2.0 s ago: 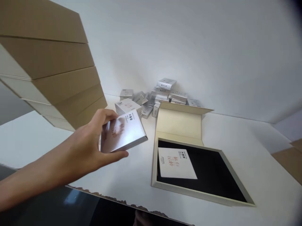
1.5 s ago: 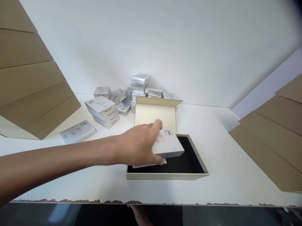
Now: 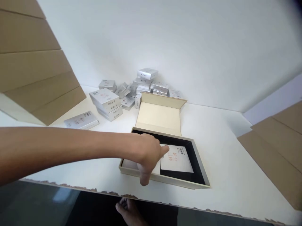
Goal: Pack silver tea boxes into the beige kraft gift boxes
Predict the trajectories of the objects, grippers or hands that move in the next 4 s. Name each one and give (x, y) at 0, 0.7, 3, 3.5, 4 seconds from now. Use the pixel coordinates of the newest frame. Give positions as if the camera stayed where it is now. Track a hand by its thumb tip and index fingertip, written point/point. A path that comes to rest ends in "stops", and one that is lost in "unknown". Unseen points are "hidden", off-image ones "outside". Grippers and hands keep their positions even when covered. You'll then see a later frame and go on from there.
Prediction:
silver tea box: (176, 159) (173, 167) hidden hidden hidden
silver tea box: (82, 121) (82, 121) (82, 121) (176, 170) (175, 171)
left hand: (142, 185)/(164, 150) (151, 188)/(170, 141) (149, 201)/(163, 155) (137, 194)/(156, 156) (127, 198)/(161, 159)

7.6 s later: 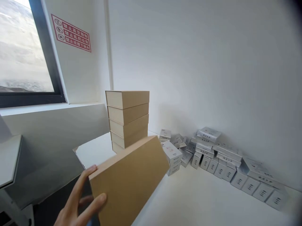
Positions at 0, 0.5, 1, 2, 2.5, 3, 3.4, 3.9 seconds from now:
beige kraft gift box: hidden (128, 184) (132, 178) (148, 157) stops
silver tea box: (171, 151) (171, 151) (173, 156) (212, 192) (217, 196) (217, 196) (230, 213) outside
silver tea box: (174, 161) (174, 161) (174, 166) (208, 206) (210, 207) (213, 208) outside outside
pair of silver tea boxes: (173, 169) (173, 169) (172, 174) (202, 215) (205, 217) (206, 217) outside outside

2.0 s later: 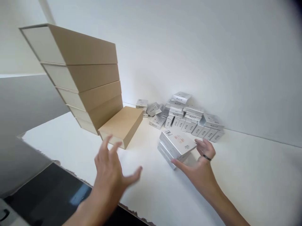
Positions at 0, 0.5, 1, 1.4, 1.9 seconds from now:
silver tea box: (178, 141) (180, 143) (177, 142) (181, 149) (224, 183)
silver tea box: (174, 152) (176, 153) (178, 153) (187, 165) (237, 211)
pair of silver tea boxes: (169, 159) (171, 160) (173, 161) (182, 172) (229, 220)
left hand: (135, 162)/(122, 144) (158, 214)/(161, 189) (167, 136)/(159, 133) (181, 151)/(169, 153) (213, 179)/(193, 168)
right hand: (173, 157)/(201, 139) (179, 156)/(196, 142) (175, 160)/(194, 141) (181, 179)/(202, 145) outside/(251, 169)

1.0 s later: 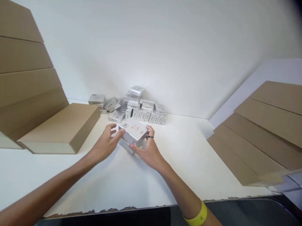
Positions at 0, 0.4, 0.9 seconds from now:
silver tea box: (134, 129) (137, 134) (164, 149)
silver tea box: (131, 138) (138, 145) (167, 162)
pair of silver tea boxes: (128, 146) (136, 153) (164, 170)
left hand: (122, 126)/(117, 125) (134, 136)/(127, 141) (155, 149)/(146, 146)
right hand: (131, 145)/(146, 125) (135, 159)/(151, 128) (165, 179)/(177, 135)

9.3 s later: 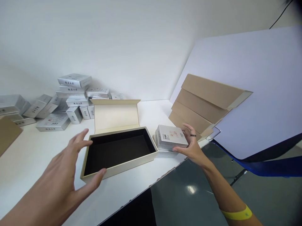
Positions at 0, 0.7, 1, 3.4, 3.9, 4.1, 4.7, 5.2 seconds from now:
silver tea box: (172, 136) (114, 156) (87, 155) (97, 178) (108, 160) (111, 155) (107, 162) (107, 162)
silver tea box: (169, 145) (137, 155) (115, 147) (119, 150) hidden hidden hidden hidden
left hand: (102, 164)/(94, 143) (129, 139)/(130, 142) (112, 147)/(106, 145) unknown
right hand: (173, 147)/(183, 125) (121, 162)/(141, 189) unknown

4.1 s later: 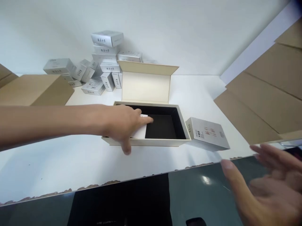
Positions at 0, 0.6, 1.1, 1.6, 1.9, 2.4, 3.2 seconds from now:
silver tea box: (138, 127) (135, 133) stops
pair of silver tea boxes: (208, 134) (197, 136) (200, 137) (195, 127) (215, 90) (157, 124) (153, 131)
left hand: (126, 155)/(149, 121) (131, 150)/(140, 130) (133, 150)/(145, 117) (135, 154)/(141, 118) (132, 151)/(141, 117) (131, 153)/(135, 118) (127, 155)/(135, 125)

